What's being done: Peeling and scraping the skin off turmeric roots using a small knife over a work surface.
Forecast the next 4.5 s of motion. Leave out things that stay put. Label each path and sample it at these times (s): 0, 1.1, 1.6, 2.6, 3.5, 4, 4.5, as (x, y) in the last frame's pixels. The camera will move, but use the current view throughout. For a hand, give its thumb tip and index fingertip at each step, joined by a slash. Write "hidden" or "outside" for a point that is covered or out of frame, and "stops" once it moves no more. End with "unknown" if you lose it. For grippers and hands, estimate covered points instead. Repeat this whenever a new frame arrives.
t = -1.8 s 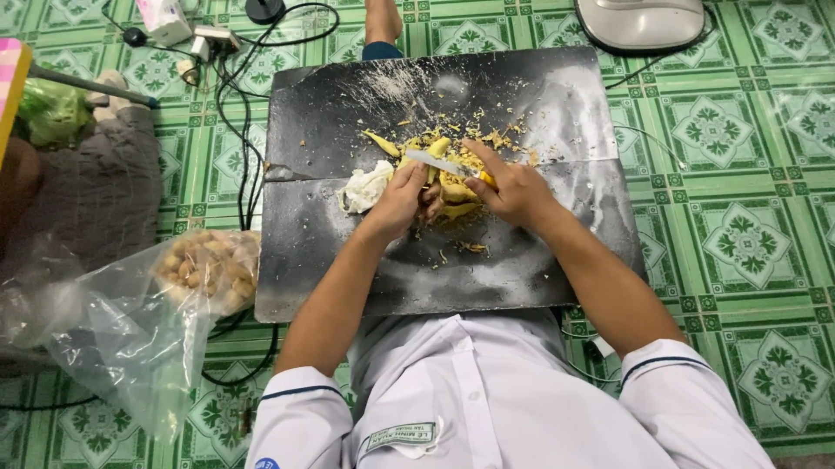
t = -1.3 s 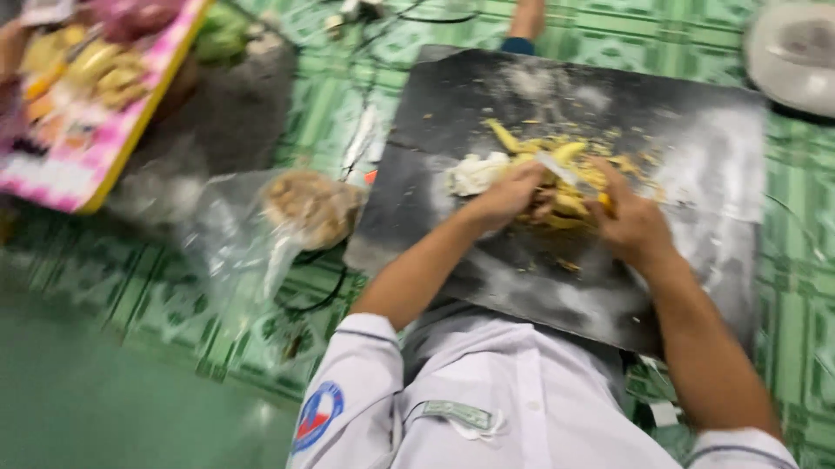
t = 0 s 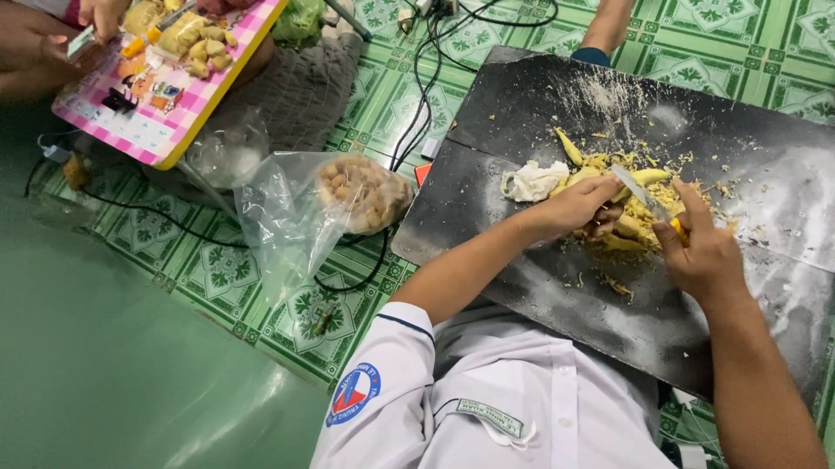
right hand: (658, 224)/(682, 181) (659, 221)/(682, 180) (658, 222)/(682, 180) (658, 221)/(686, 178) (661, 221)/(685, 180) (651, 230)/(667, 185) (672, 216)/(705, 176)

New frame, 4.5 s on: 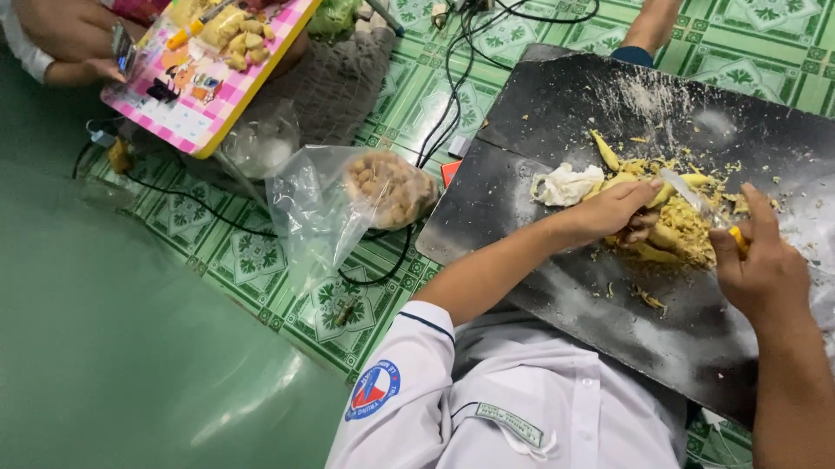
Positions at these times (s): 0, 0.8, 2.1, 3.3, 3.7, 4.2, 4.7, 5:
small knife with yellow-orange handle: (705, 208) (696, 209) (690, 211) outside outside outside outside outside
curved yellow turmeric root: (673, 185) (674, 182) (668, 184) (654, 149) (792, 106) (819, 145) (802, 131) (832, 140)
left hand: (661, 184)/(650, 215) (657, 186)/(655, 215) (645, 188)/(653, 208) (647, 167)/(661, 144) (762, 135)/(787, 84) (791, 189)/(811, 107) (780, 165)/(797, 113) (790, 180)/(816, 116)
right hand: (717, 230)/(757, 189) (710, 232)/(745, 188) (697, 235)/(725, 189) (814, 205)/(834, 158) outside outside outside outside

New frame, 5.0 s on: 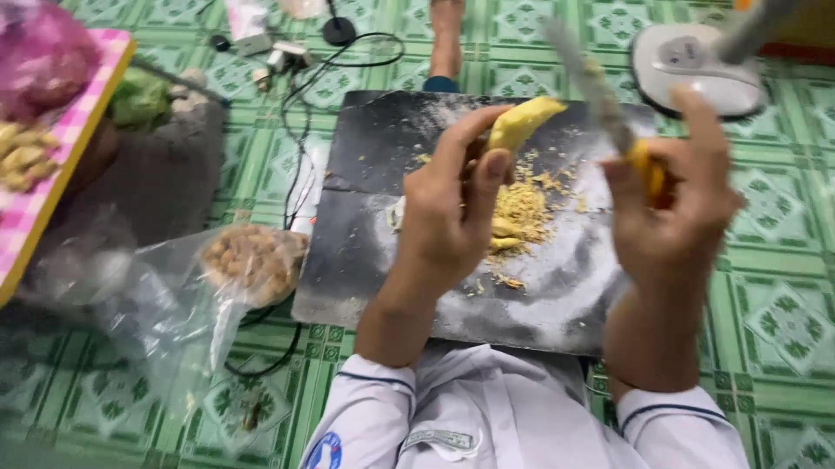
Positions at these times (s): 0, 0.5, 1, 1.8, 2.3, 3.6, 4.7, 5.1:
small knife with yellow-orange handle: (616, 124) (618, 134) (619, 141) (654, 150) (628, 134) (594, 160) (632, 91) (553, 152)
curved yellow turmeric root: (517, 124) (552, 119) (547, 115) (545, 122) (528, 133) (538, 150) (505, 145) (499, 165)
left hand: (505, 157)/(504, 109) (530, 162)/(528, 105) (534, 159)/(522, 98) (530, 160)/(527, 105) (510, 161)/(514, 119) (517, 172)/(529, 162) (507, 164)/(500, 135) (493, 162)/(509, 142)
right hand: (611, 151)/(675, 97) (639, 202)/(628, 176) (636, 179)/(613, 189) (643, 159)/(650, 138) (615, 154)/(686, 89) (600, 200)/(655, 120) (631, 113)/(673, 54) (558, 173)/(572, 134)

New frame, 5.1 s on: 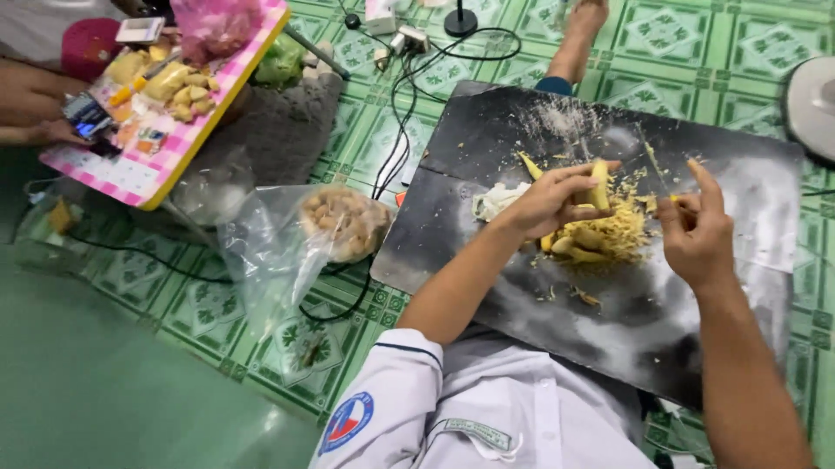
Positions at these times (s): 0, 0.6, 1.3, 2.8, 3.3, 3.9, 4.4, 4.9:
small knife with yellow-orange handle: (664, 182) (625, 198) (632, 194) (628, 196) (615, 197) (630, 194) (625, 194) (610, 203)
left hand: (593, 181)/(616, 164) (588, 164)/(605, 161) (577, 173)/(588, 167) (574, 172)/(586, 173) (575, 175)/(586, 171) (582, 185)/(591, 175) (575, 184)/(586, 172) (575, 186)/(588, 173)
right hand: (665, 205)/(693, 167) (627, 216)/(646, 177) (629, 209)/(650, 171) (632, 207)/(646, 169) (626, 220)/(641, 176) (637, 215)/(651, 172) (636, 210)/(652, 173) (621, 216)/(640, 180)

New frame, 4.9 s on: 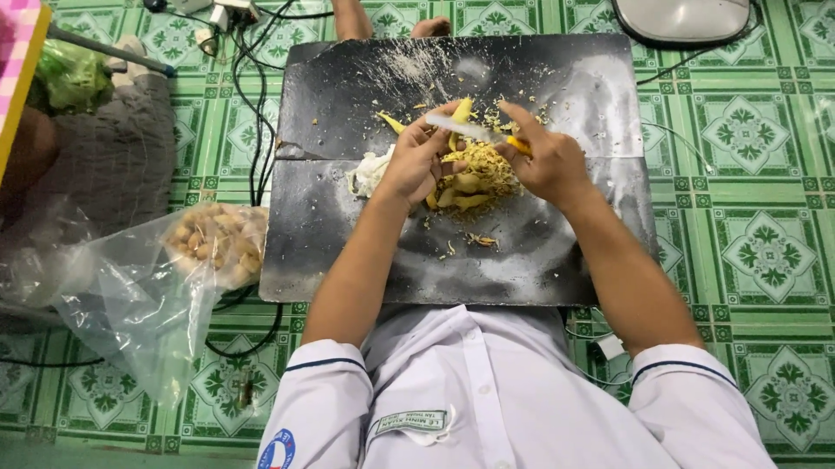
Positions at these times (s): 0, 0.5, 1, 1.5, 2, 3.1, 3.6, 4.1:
curved yellow turmeric root: (458, 121) (455, 124) (456, 122) (456, 118) (454, 116) (454, 98) stops
left hand: (446, 125)/(455, 107) (444, 123)/(453, 110) (444, 123)/(454, 105) (444, 123)/(452, 101) (443, 122)/(452, 99) (442, 105)/(452, 87) (443, 109)/(450, 89) (444, 113)/(450, 93)

